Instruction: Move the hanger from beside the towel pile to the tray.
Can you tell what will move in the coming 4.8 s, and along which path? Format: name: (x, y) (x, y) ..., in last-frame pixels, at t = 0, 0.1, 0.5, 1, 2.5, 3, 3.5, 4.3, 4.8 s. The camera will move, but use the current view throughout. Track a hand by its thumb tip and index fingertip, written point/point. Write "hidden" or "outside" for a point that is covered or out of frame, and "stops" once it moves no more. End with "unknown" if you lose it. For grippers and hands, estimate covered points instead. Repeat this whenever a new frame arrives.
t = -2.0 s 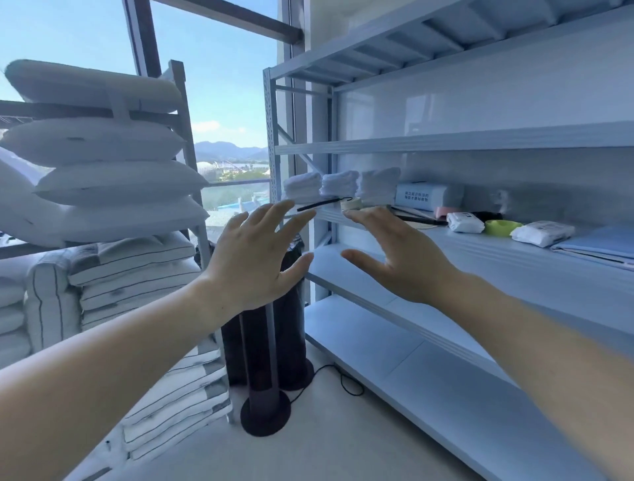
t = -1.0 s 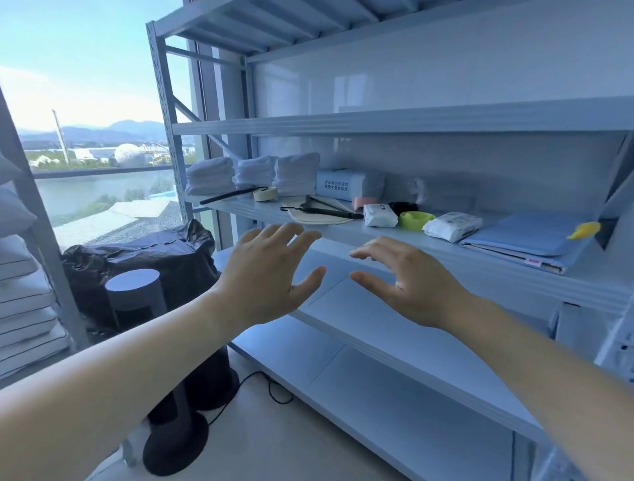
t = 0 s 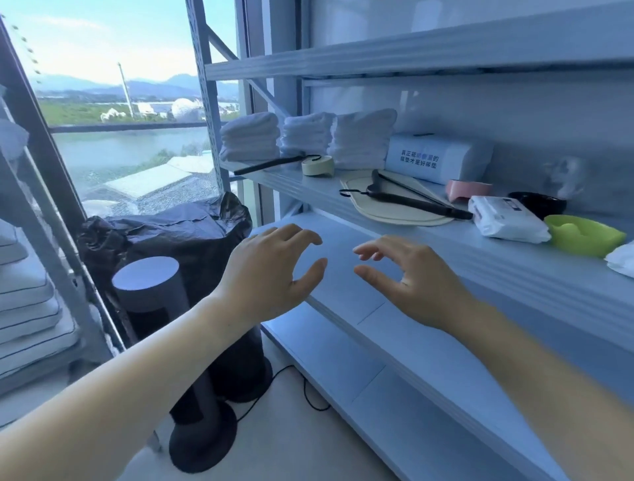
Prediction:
black clothes hanger: (277, 163) (277, 163) (277, 163) (277, 163) (280, 153) (280, 152) stops
left hand: (326, 258)/(319, 244) (306, 243)/(302, 234) (290, 186)/(287, 183) (284, 165)/(283, 163) (265, 165)/(266, 165) (264, 164)/(266, 165) (261, 163)/(263, 162) (258, 161)/(260, 159) (265, 161)/(267, 160)
right hand: (353, 265)/(352, 253) (329, 252)/(329, 243) (305, 186)/(304, 181) (301, 161)/(300, 159) (274, 160)/(275, 153) (275, 161)/(276, 154) (275, 162)/(275, 155) (280, 158)/(280, 150) (294, 157)/(299, 149)

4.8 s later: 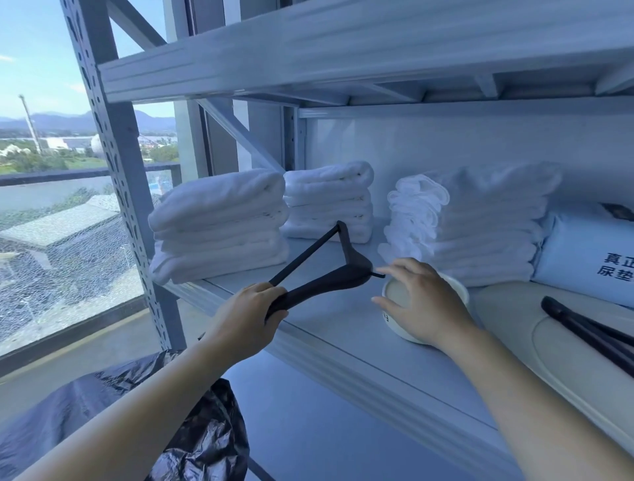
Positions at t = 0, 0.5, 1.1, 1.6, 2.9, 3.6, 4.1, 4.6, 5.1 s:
black clothes hanger: (327, 275) (316, 282) (318, 287) (290, 296) (279, 313) (302, 302) stops
cream pet bowl: (436, 298) (436, 298) (414, 306) (422, 307) (458, 331) (463, 334) (469, 325) (466, 304) (457, 303)
left hand: (285, 303)/(288, 298) (268, 313)/(273, 301) (309, 306)/(308, 275) (347, 291)/(345, 266) (348, 307)/(346, 278) (430, 355)/(442, 323) (445, 361)/(454, 316) (449, 298)/(450, 281) (441, 258)/(459, 253)
right hand: (372, 295)/(374, 267) (373, 300)/(376, 275) (387, 314)/(396, 278) (401, 319)/(427, 285) (442, 350)/(465, 302) (449, 361)/(477, 292) (452, 336)/(478, 282) (491, 324)/(501, 257) (525, 327)/(490, 298)

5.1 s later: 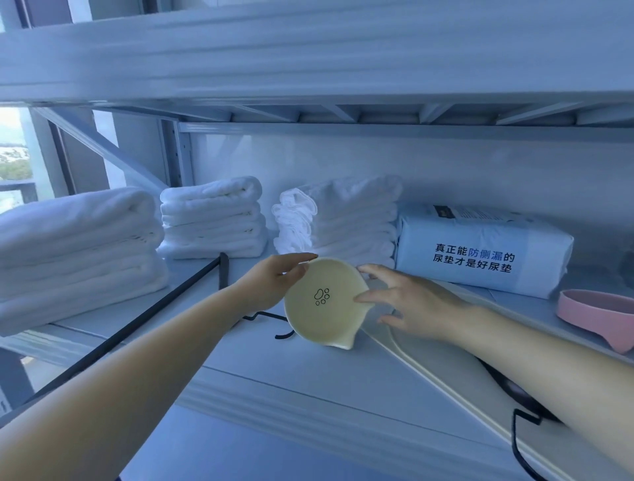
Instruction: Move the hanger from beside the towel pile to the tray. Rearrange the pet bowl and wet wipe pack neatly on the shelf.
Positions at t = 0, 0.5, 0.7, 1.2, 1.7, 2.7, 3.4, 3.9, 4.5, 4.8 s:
cream pet bowl: (326, 303) (335, 321) (343, 330) (325, 341) (326, 337) (286, 324) stops
black clothes hanger: (520, 392) (520, 392) (520, 392) (520, 392) (520, 392) (556, 383) (590, 414) (605, 424) (614, 425) outside
left hand: (306, 263)/(322, 258) (324, 277)/(337, 275) (338, 296)/(351, 302) (316, 352)/(325, 347) (313, 348)/(330, 340) outside outside (633, 454)/outside (606, 464)/(623, 439) outside
right hand: (376, 313)/(349, 294) (378, 320)/(377, 322) (376, 332)/(376, 332) (344, 358)/(342, 354) (347, 351)/(345, 334) outside outside outside outside outside

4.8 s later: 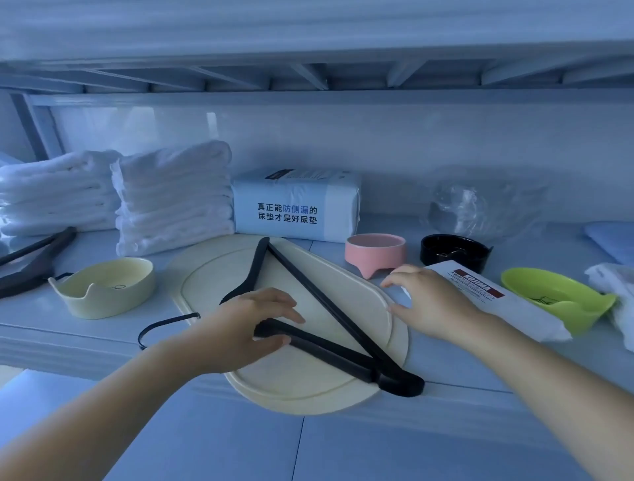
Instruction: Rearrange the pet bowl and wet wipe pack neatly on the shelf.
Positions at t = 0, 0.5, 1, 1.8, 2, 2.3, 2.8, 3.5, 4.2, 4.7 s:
black clothes hanger: (302, 329) (302, 329) (302, 329) (302, 329) (302, 329) (284, 320) (281, 321) (296, 332) (314, 330) (321, 325)
beige oval tray mat: (292, 319) (292, 319) (292, 319) (292, 319) (292, 319) (292, 319) (292, 319) (303, 325) (310, 322) (314, 321)
white wet wipe pack with red label: (495, 300) (470, 301) (499, 300) (513, 293) stops
pink pet bowl: (375, 253) (375, 253) (375, 253) (371, 254) (374, 255) (386, 253) stops
left hand: (291, 337)/(311, 325) (382, 319)/(400, 310) (383, 312)/(397, 305) (312, 263)/(320, 256) (300, 255)/(309, 250) (275, 239)/(285, 234) (271, 254)/(284, 244) (297, 250)/(312, 250) (295, 243)/(296, 240) (268, 252)/(279, 240)
right hand: (387, 302)/(378, 282) (448, 311)/(439, 277) (486, 312)/(474, 280) (371, 268)/(367, 238) (369, 263)/(366, 239) (381, 258)/(386, 236) (360, 308)/(364, 286) (375, 311)/(384, 289) (397, 295)/(396, 284) (401, 289)/(399, 277)

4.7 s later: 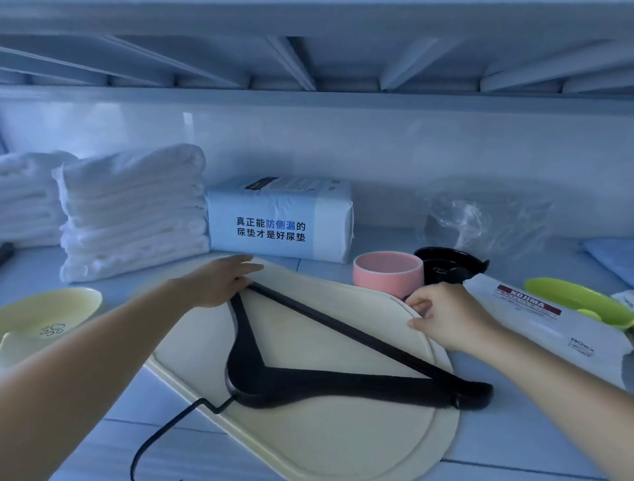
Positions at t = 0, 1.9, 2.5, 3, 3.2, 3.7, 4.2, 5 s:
black clothes hanger: (312, 369) (299, 368) (324, 381) (322, 385) (326, 380) (338, 392) (338, 392) (299, 356)
beige oval tray mat: (302, 357) (286, 339) (301, 347) (309, 366) stops
pink pet bowl: (387, 274) (387, 274) (387, 274) (387, 274) (387, 274) (377, 269) (374, 262) (371, 261)
left hand: (248, 276)/(261, 261) (167, 378)/(196, 380) (189, 417)/(218, 400) (194, 413)/(228, 385) (229, 340)/(250, 326) (298, 293)/(305, 287) (309, 289)/(304, 282) (280, 300)/(283, 297)
right hand: (406, 323)/(403, 308) (370, 446)/(332, 453) (434, 455)/(391, 459) (422, 455)/(408, 397) (390, 369)/(385, 343) (390, 271)/(385, 255) (376, 265)/(381, 256) (314, 304)/(311, 298)

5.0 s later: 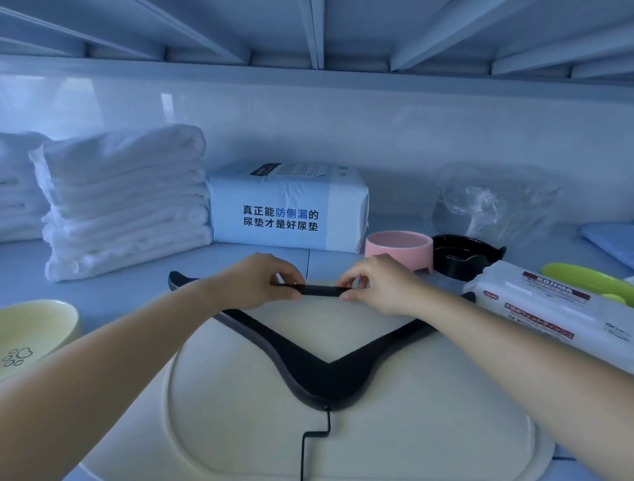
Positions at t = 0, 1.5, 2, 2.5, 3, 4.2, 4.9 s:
black clothes hanger: (325, 352) (312, 339) stops
pink pet bowl: (398, 250) (401, 230) (420, 233) (418, 242) (418, 249) (457, 250) (457, 250)
clear plastic-wrapped container: (495, 205) (495, 205) (495, 205) (495, 205) (495, 205) (491, 200) (480, 204)
left hand: (302, 293)/(306, 290) (387, 259)/(390, 244) (390, 253)/(392, 248) (386, 254)/(391, 254) (389, 257)/(397, 259) (453, 253)/(458, 249) (453, 259)/(456, 258)
right hand: (339, 297)/(334, 290) (407, 213)/(412, 216) (409, 232)/(423, 209) (415, 256)/(419, 240) (416, 262)/(416, 250) (480, 221)/(483, 191) (484, 198)/(485, 189)

